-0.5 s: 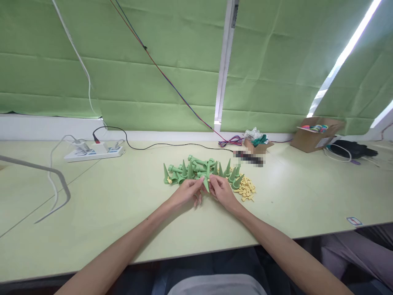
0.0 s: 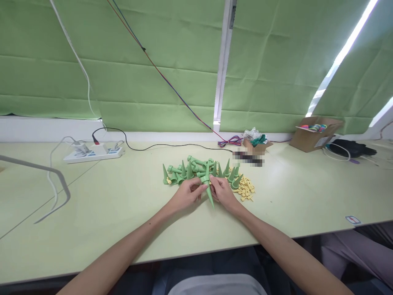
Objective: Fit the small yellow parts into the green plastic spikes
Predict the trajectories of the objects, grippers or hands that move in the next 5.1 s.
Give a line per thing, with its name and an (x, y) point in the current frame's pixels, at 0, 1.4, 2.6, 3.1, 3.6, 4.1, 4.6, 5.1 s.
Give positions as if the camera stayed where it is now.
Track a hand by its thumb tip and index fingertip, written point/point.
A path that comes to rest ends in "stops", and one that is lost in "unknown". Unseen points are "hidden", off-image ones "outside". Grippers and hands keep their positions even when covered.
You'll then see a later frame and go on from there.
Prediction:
green plastic spike: (209, 191) (207, 180) (205, 185) (205, 185) (202, 185) stops
left hand: (208, 185)/(200, 195) (204, 180)/(202, 190) (207, 186)/(202, 192) (207, 186)/(202, 192) (204, 178)/(205, 184) (205, 180)/(210, 190) (205, 182)/(208, 192) (205, 182)/(206, 194)
right hand: (210, 175)/(215, 191) (213, 172)/(213, 187) (208, 179)/(213, 191) (208, 178)/(213, 190) (204, 182)/(213, 192) (199, 191)/(212, 199) stops

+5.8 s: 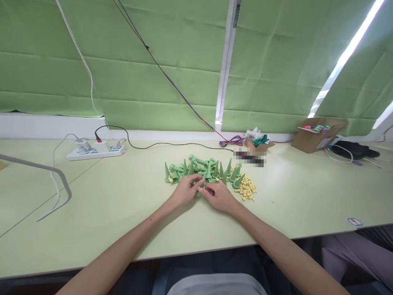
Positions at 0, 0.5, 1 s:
left hand: (206, 180)/(204, 187) (204, 183)/(203, 184) (198, 177)/(199, 174)
right hand: (201, 188)/(211, 197) (209, 182)/(209, 186) (210, 184)/(209, 186)

